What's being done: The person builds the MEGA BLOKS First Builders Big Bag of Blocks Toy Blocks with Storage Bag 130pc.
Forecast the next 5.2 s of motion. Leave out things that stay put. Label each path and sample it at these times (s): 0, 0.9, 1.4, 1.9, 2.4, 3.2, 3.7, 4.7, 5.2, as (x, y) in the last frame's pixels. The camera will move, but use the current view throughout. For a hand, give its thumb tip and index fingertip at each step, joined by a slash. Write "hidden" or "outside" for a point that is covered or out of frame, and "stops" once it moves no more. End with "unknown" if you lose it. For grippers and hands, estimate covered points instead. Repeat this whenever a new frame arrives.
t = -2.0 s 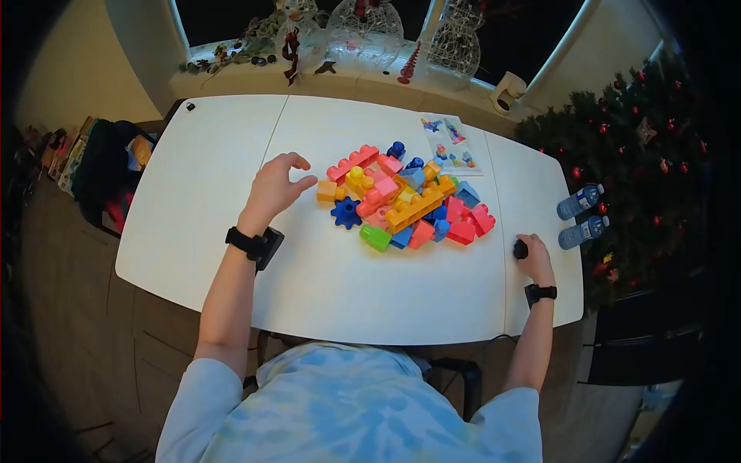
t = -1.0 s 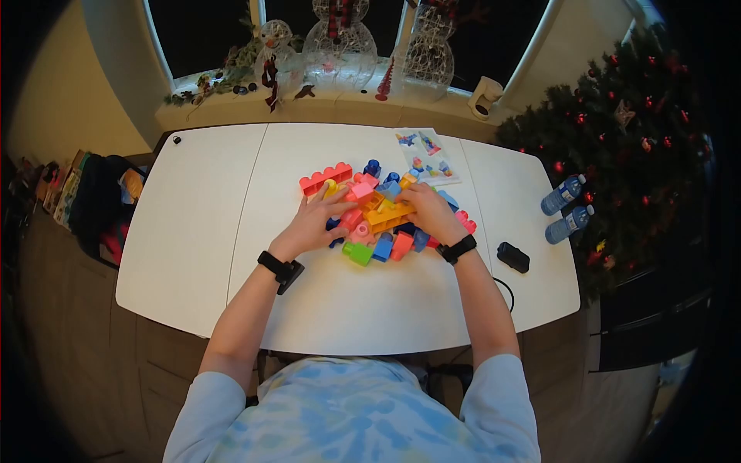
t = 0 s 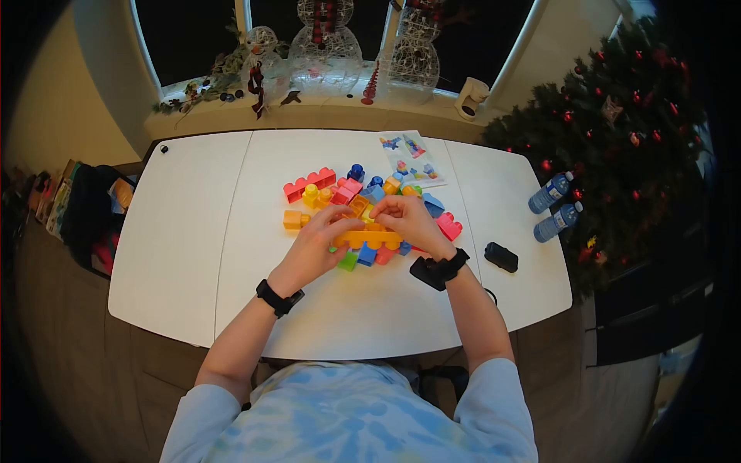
long yellow four-stud block: (368, 236) (262, 219) stops
red sloped block: (426, 241) (425, 240) (396, 286) (314, 285) (310, 273) stops
red two-stud block: (448, 226) (448, 226) (448, 226) (448, 226) (448, 226) (454, 224) (382, 238) (340, 277) (340, 278)
left hand: (346, 242)/(361, 223) (245, 220)/(244, 223) (255, 226)/(246, 214) (321, 298)/(318, 263) (313, 284)/(310, 264) (310, 284)/(308, 264) (312, 284)/(312, 265) (319, 285)/(319, 269) unknown
right hand: (376, 215)/(373, 214) (427, 248)/(429, 225) (396, 299)/(405, 271) (327, 300)/(315, 268) (365, 283)/(358, 253) (441, 228)/(453, 213) (376, 249)/(375, 217) (411, 213)/(416, 199) (411, 235)/(421, 207)

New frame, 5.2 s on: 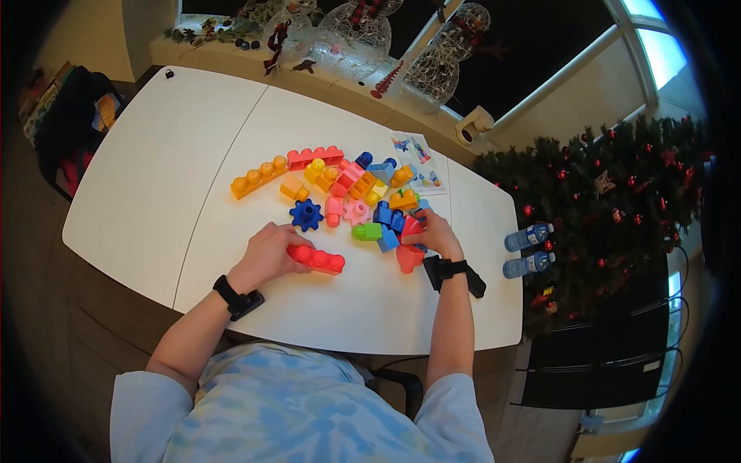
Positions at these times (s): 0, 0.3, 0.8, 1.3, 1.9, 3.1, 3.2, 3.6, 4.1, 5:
long pink four-stud block: (315, 156) (315, 156) (315, 156) (315, 156) (315, 156) (315, 156) (318, 157) (315, 154) (314, 141) (331, 262)
red sloped block: (411, 229) (408, 225) (406, 217) (357, 271) (352, 269) (359, 272) (359, 272) (359, 272) (359, 272) (368, 271)
right hand: (402, 239)/(416, 214) (401, 239)/(415, 212) (417, 224)/(423, 202) (357, 280)/(354, 253) (343, 277)/(344, 259) (376, 270)/(384, 244) (382, 272)/(391, 246) (382, 269)/(391, 248) (382, 271)/(391, 248) (350, 274)/(357, 250)

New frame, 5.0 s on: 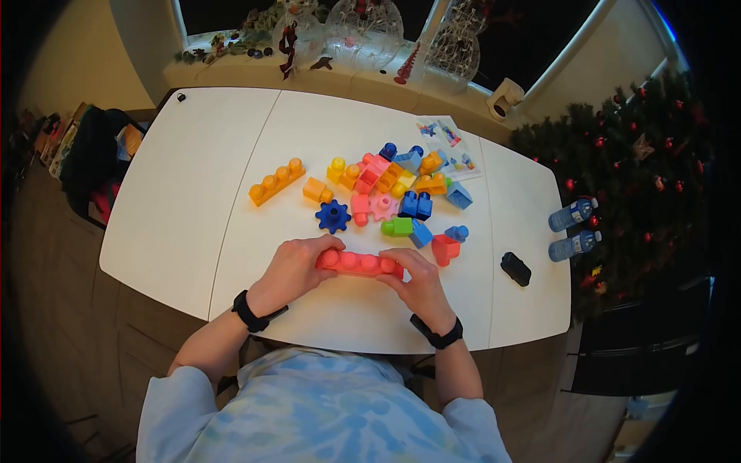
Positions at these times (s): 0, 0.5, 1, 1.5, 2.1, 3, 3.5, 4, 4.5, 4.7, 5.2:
long yellow four-stud block: (277, 183) (277, 183) (272, 181) (348, 251) (349, 247) (353, 252) (351, 254) hidden hidden hidden (357, 255)
small pink block: (360, 208) (360, 208) (360, 208) (360, 208) (360, 208) (360, 208) (357, 209) (336, 244) (326, 248) stops
left hand: (335, 272)/(338, 249) (337, 267)/(341, 243) (259, 198)/(254, 181) (323, 259)/(331, 238) (318, 280)/(332, 240) (323, 278)/(332, 229) (322, 276)/(334, 227) (324, 277)/(326, 214) (325, 277)/(325, 236) stops
right hand: (379, 275)/(384, 250) (377, 274)/(380, 255) (370, 285)/(373, 267) (369, 287)/(378, 271) (368, 285)/(378, 261) (383, 227)/(375, 200) (356, 214)/(359, 198) (343, 243)/(332, 232) (327, 245)/(329, 237) (332, 245)/(334, 239) (363, 180)/(372, 159)

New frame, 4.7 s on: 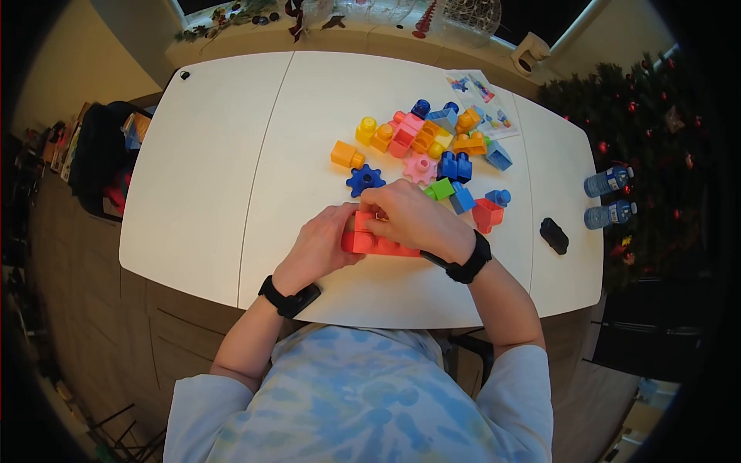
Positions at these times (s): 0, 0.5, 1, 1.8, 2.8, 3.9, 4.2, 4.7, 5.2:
long yellow four-stud block: hidden (397, 228) (397, 228) hidden (409, 229) (410, 228) (409, 229) (414, 230) (418, 230)
small pink block: (401, 144) (404, 136) (409, 160) (388, 218) stops
small pink block: (411, 126) (411, 126) (411, 126) (411, 126) (409, 127) (405, 184) (412, 201) (409, 223) (408, 224)
small pink block: (398, 119) (398, 119) (398, 119) (398, 119) (400, 121) (395, 170) stops
right hand: (368, 219)/(370, 211) (399, 142)/(406, 119) (404, 161)/(418, 147) (391, 222)/(382, 198) (405, 139)/(407, 113) (401, 195)/(400, 169) (410, 210)/(411, 186) (407, 224)/(407, 211) (410, 220)/(413, 205)

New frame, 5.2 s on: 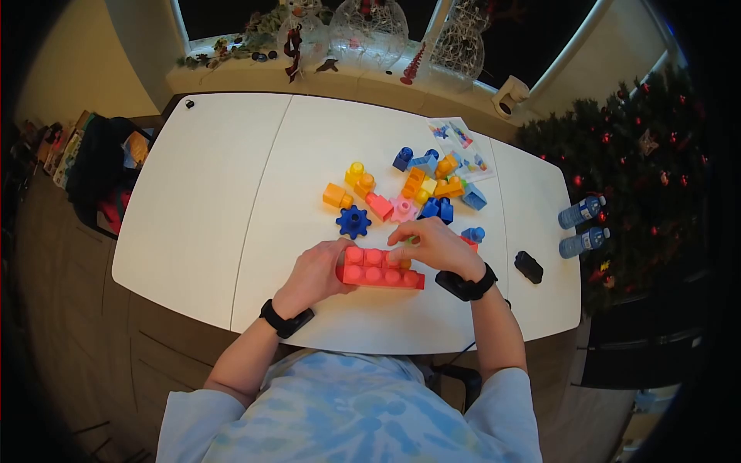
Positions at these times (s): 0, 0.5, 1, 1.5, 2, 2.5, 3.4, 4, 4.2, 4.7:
long pink four-stud block: (382, 275) (382, 276) (382, 276) (382, 276) (382, 276) (382, 276) (376, 274) (356, 275) (355, 275) (389, 277)
small pink block: (380, 206) (373, 203) (416, 247) (412, 261) (410, 261) (410, 260) hidden hidden hidden (409, 261)
yellow two-stud block: (413, 183) (413, 183) (413, 183) (413, 183) (413, 183) (410, 188) (378, 267) stops
right hand: (393, 254)/(396, 241) (372, 208)/(376, 183) (420, 255)/(420, 235) (411, 254)/(412, 251) (414, 248)/(416, 244) (409, 189)/(405, 171) (379, 281)/(374, 244) (372, 283)/(363, 245) (372, 283)/(362, 245) (405, 237)/(408, 187)

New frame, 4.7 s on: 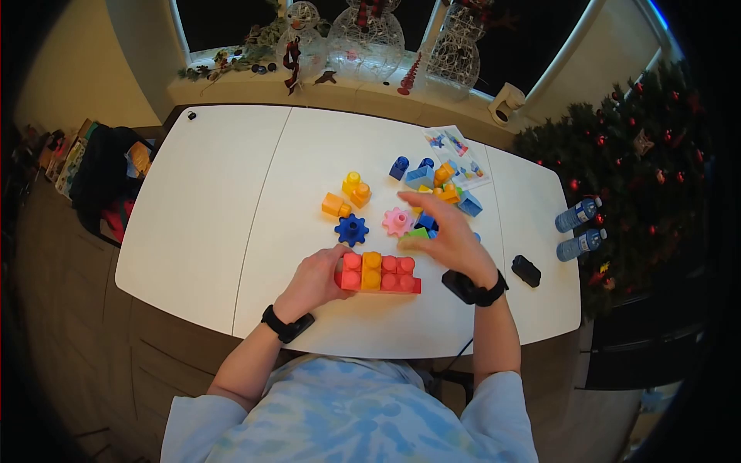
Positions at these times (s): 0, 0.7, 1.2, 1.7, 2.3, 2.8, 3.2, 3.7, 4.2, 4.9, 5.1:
long pink four-stud block: (387, 282) (387, 282) (387, 282) (388, 282) (387, 281) (352, 279) stops
yellow two-stud block: (447, 194) (442, 196) (453, 214) (449, 210) (411, 234) (391, 268) stops
yellow single-stud block: (336, 206) (336, 206) (336, 206) (336, 206) (336, 206) (336, 206) (336, 206) (336, 206) (337, 207) (354, 256) (353, 256)
left hand: (352, 290)/(350, 253) (352, 289)/(349, 252) (352, 291)/(350, 249) (351, 289)/(349, 252) (351, 289)/(350, 252) (350, 288)/(349, 253) (352, 288)/(350, 254) (350, 295)/(353, 249) (327, 213)/(337, 191) (356, 265)/(358, 240) (356, 264)/(358, 241)
right hand: (400, 242)/(403, 194) (449, 201)/(450, 185) (461, 204)/(458, 197) (451, 206)/(455, 195) (403, 243)/(417, 223) (387, 286)/(389, 242) (388, 287)/(385, 248) (387, 289)/(384, 241) (400, 297)/(404, 243) (392, 290)/(394, 242) (392, 289)/(395, 242)

